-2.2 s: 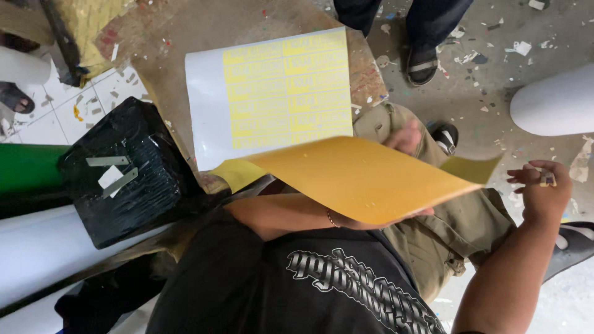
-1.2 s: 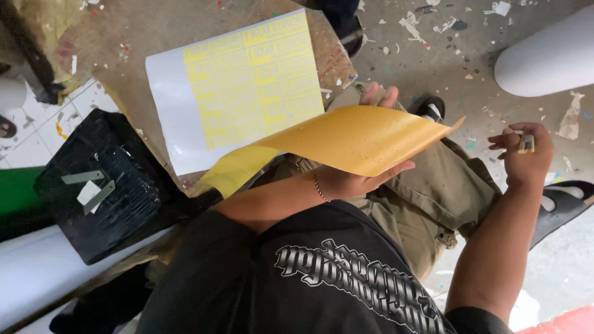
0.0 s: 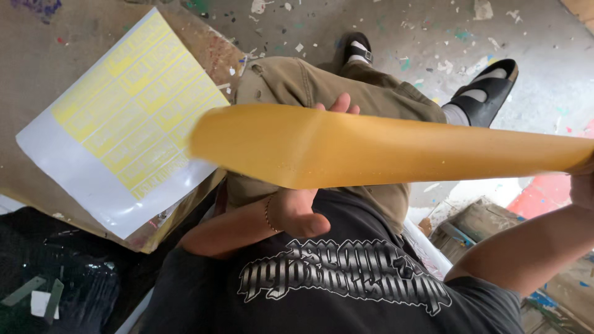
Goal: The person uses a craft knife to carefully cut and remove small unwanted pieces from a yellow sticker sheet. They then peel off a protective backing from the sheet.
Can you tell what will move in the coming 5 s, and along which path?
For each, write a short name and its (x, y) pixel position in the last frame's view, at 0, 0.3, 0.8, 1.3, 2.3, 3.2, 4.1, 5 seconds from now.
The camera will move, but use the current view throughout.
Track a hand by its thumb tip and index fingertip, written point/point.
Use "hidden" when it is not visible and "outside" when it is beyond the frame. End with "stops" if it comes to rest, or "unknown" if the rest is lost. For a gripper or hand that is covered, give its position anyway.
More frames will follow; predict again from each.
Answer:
long orange-yellow backing sheet: (385, 148) (368, 106) (368, 107) (344, 99) (334, 102) (357, 107) (369, 112) (371, 116)
yellow craft knife: (541, 134) (581, 147) (570, 151) (574, 132) (559, 116) (556, 127) (563, 143) (548, 139)
left hand: (318, 225)/(316, 116) (300, 136)/(314, 102) (308, 128)/(316, 97) (291, 125)/(295, 90) (286, 135)/(280, 96) (342, 139)/(327, 107) (330, 135)/(318, 105) (320, 139)/(292, 82)
right hand: (584, 155)/(584, 157) (564, 154)/(568, 152) (548, 151)/(555, 150) (559, 143)/(563, 137) (540, 108)/(541, 111) (539, 107)/(535, 109) (552, 110)/(547, 112) (536, 111)/(530, 115)

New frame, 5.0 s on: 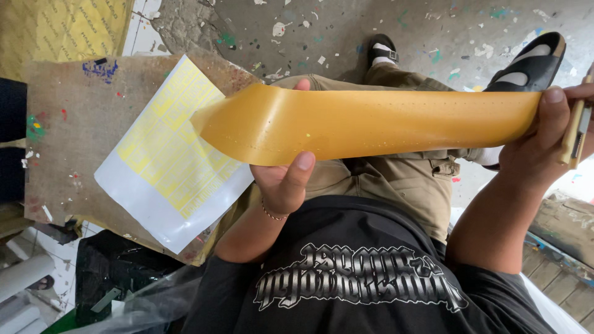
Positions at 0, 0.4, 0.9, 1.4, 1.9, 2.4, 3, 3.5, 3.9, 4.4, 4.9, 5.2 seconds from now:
long orange-yellow backing sheet: (362, 123) (314, 142) (259, 192) (325, 201) (273, 236) (250, 224) stops
yellow craft knife: (577, 125) (575, 169) (490, 153) (495, 152) (394, 206) (317, 227) (285, 162) (289, 139) (288, 138) (293, 136) (277, 158) (273, 170)
white sticker sheet with yellow labels: (178, 156) (178, 156) (178, 156) (178, 156) (151, 206) (168, 193) (172, 188) (172, 184) (174, 183) (168, 189) (166, 192) (191, 186)
left hand: (307, 156)/(272, 104) (237, 174)/(205, 121) (64, 230)/(110, 199) (139, 212)/(147, 233) (127, 197)/(115, 193) (169, 193)/(142, 181) (168, 193)/(139, 178) (170, 193)/(142, 179) (171, 192)/(144, 180) (167, 190)/(142, 181) (172, 189)/(141, 180) (240, 225)/(192, 169)
right hand: (559, 95)/(554, 99) (561, 134)/(537, 142) (470, 143)/(479, 139) (476, 151)/(484, 152) (365, 184)/(375, 177) (299, 220)/(303, 224) (267, 156)/(267, 152) (276, 143)/(276, 132) (275, 143)/(276, 132) (281, 141)/(280, 132) (259, 159)/(268, 138) (269, 192)/(257, 172)

